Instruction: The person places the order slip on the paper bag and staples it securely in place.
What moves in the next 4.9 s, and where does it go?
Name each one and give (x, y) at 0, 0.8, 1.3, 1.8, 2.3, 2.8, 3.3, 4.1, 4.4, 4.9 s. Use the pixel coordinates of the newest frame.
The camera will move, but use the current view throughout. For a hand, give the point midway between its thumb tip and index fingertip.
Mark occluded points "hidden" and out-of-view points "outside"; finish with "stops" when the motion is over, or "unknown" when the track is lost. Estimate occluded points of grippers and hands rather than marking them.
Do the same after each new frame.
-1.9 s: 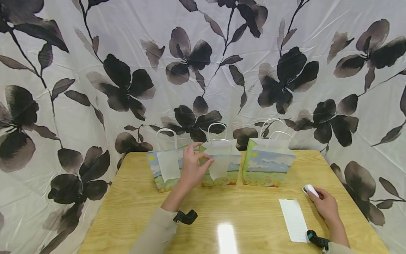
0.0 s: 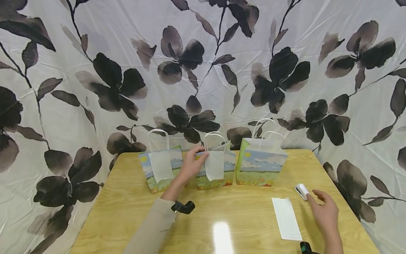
right hand: (302, 191) (296, 185) (248, 164) (218, 148) (217, 154) (217, 155) (217, 155) (217, 154) (219, 152) (263, 165)

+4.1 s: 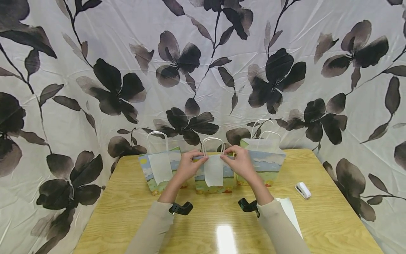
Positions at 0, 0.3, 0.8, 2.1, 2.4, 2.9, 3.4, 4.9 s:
small white stapler: (303, 190) (303, 190) (303, 190) (303, 190) (303, 192) (302, 191) (301, 182) (245, 168)
right hand: (215, 155) (218, 153) (261, 164) (303, 189) (298, 190) (295, 190) (291, 182) (235, 172)

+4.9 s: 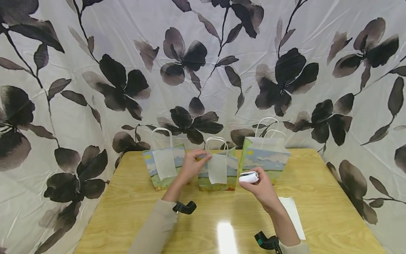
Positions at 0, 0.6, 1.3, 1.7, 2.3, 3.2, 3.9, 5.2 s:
small white stapler: (249, 177) (223, 165) (216, 155) (215, 156) (217, 155) (217, 155) (217, 154) (271, 178)
right hand: (238, 176) (211, 165) (206, 156) (207, 157) (207, 157) (208, 158) (207, 158) (257, 174)

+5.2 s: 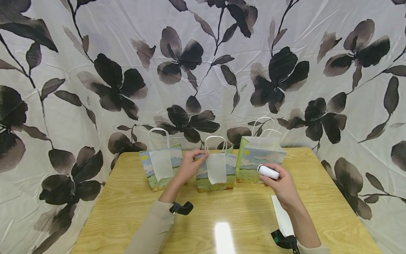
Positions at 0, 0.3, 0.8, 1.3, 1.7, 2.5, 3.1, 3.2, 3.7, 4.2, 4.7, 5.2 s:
small white stapler: (268, 172) (274, 176) (285, 181) (297, 179) (303, 179) (309, 185) (308, 189) (307, 189) (304, 190) stops
left hand: (203, 153) (201, 155) (198, 160) (197, 152) (191, 159) (163, 206) (168, 213) (170, 213) (188, 208) (221, 201) (243, 198) (256, 193)
right hand: (254, 169) (260, 172) (274, 176) (286, 174) (291, 174) (296, 180) (297, 186) (297, 186) (294, 185) (293, 187) (294, 190) (297, 191)

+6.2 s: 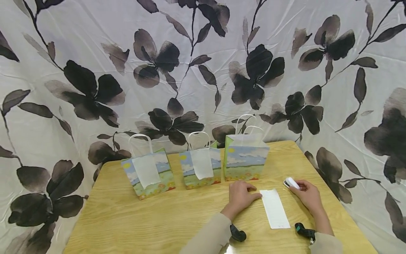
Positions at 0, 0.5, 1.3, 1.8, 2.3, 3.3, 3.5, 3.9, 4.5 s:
white paper order slip: (275, 209) (275, 209) (270, 208) (263, 205) (256, 202) (250, 171) (250, 167) (248, 159) (244, 156)
left hand: (253, 191) (254, 192) (253, 194) (244, 192) (241, 188) (240, 163) (240, 159) (238, 150) (235, 144)

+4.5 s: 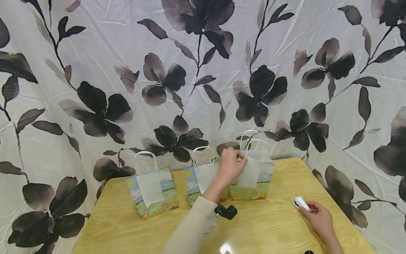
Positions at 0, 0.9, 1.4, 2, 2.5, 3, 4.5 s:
white paper order slip: (250, 172) (244, 177) (244, 176) (244, 179) (249, 175) (256, 176) (259, 178)
right hand: (294, 203) (292, 204) (275, 170) (251, 160) (253, 164) (254, 161) (258, 164)

